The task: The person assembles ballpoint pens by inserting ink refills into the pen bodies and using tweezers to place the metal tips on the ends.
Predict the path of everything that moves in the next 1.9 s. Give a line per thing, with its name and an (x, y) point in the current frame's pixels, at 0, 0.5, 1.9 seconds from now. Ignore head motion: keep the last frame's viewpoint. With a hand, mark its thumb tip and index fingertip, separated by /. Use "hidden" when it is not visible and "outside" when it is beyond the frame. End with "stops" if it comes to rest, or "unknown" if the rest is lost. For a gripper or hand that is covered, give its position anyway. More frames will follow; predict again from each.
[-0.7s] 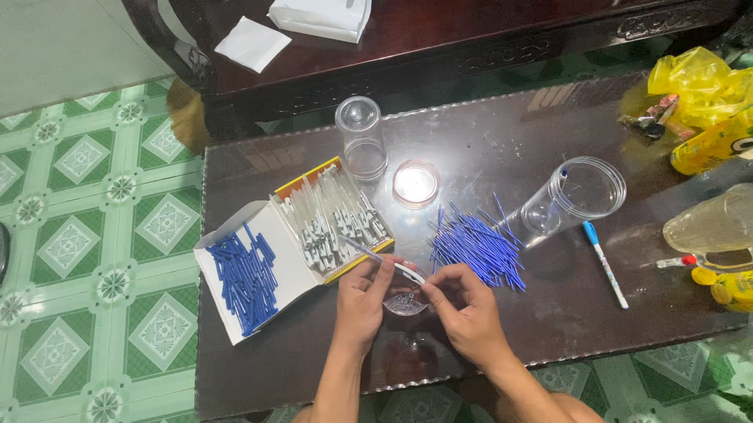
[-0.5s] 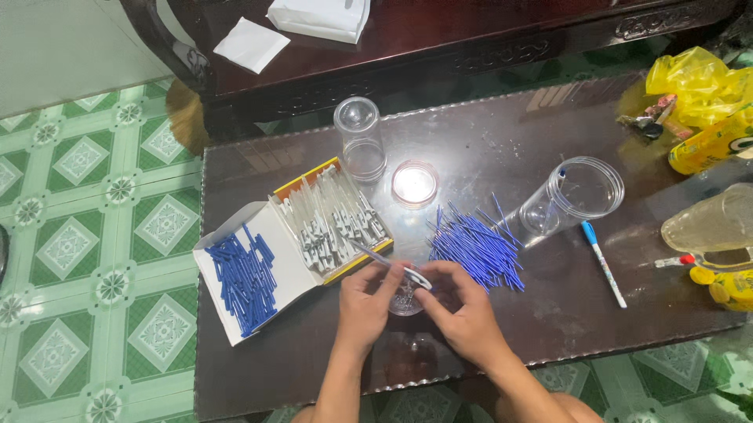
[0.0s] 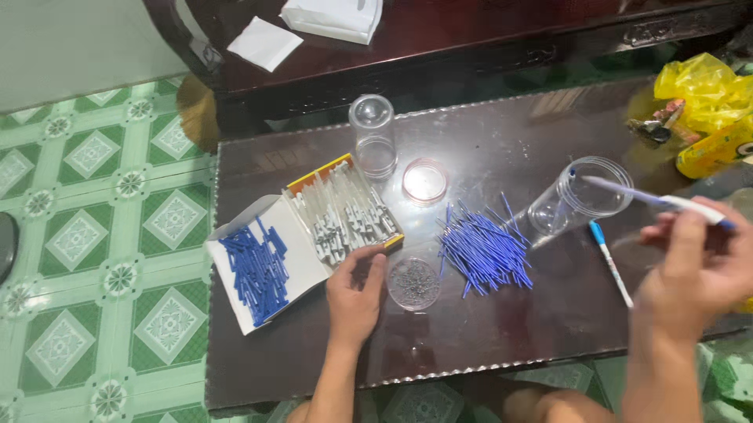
white and blue ballpoint pen: (661, 202) (562, 197) (562, 197)
left hand: (380, 256)/(382, 250) (267, 267)/(267, 259) (294, 250)/(288, 247)
right hand: (680, 210)/(685, 206) (509, 249)/(503, 246) (330, 200)/(333, 187)

